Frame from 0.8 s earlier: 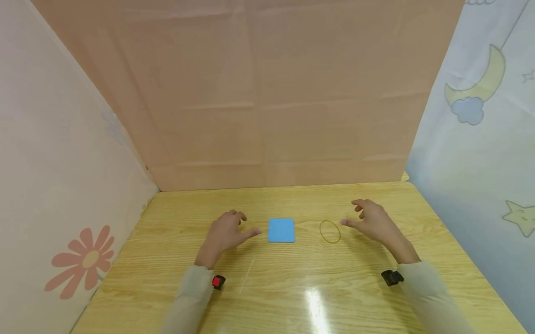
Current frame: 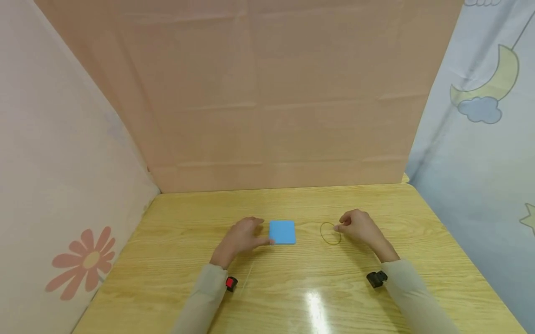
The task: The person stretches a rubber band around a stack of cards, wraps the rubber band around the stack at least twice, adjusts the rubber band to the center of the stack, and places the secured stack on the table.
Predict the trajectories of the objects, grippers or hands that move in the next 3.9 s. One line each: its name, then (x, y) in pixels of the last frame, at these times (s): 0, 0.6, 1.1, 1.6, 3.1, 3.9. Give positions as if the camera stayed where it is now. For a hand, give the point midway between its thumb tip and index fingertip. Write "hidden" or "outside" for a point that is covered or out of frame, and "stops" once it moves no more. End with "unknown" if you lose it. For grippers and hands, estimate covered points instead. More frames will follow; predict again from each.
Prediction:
left hand: (273, 234) (280, 237) (280, 231) stops

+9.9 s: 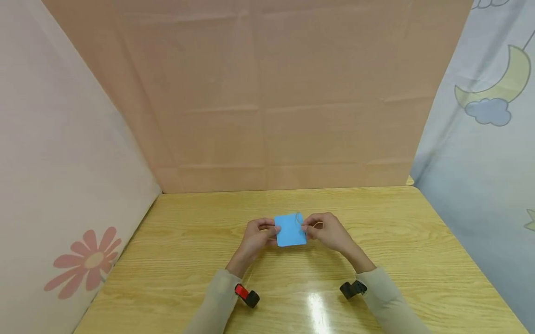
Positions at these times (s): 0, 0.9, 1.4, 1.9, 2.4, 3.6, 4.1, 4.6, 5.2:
stack of blue square cards: (290, 230) (286, 225) (283, 222) (282, 221) (284, 222) (288, 223) (286, 219) stops
left hand: (283, 229) (279, 227) (276, 224) (275, 223) (276, 223) (280, 223) (278, 221) stops
right hand: (307, 231) (307, 234) (305, 239) (302, 246) (306, 253) (301, 264) (294, 241) (299, 231) (307, 229)

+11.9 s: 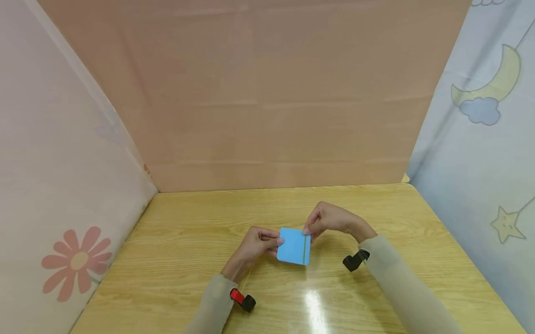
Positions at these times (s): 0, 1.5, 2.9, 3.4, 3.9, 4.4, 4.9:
right hand: (308, 238) (308, 238) (308, 236) (300, 233) (299, 231) (296, 232) (300, 227)

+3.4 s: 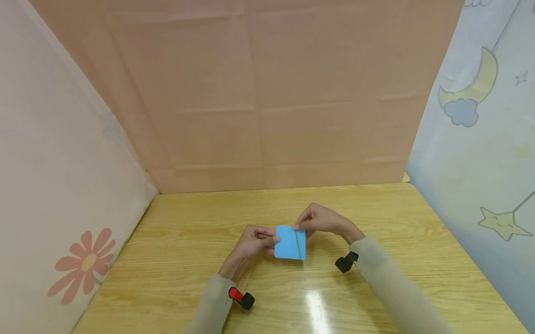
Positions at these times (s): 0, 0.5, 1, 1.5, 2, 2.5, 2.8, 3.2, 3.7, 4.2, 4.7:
yellow rubber band: (298, 243) (296, 241) (298, 243) (298, 240) (299, 245) (296, 243) (296, 240) (295, 236) stops
left hand: (283, 241) (281, 240) (285, 239) (284, 238) (285, 241) (285, 238) (284, 237) (282, 235) stops

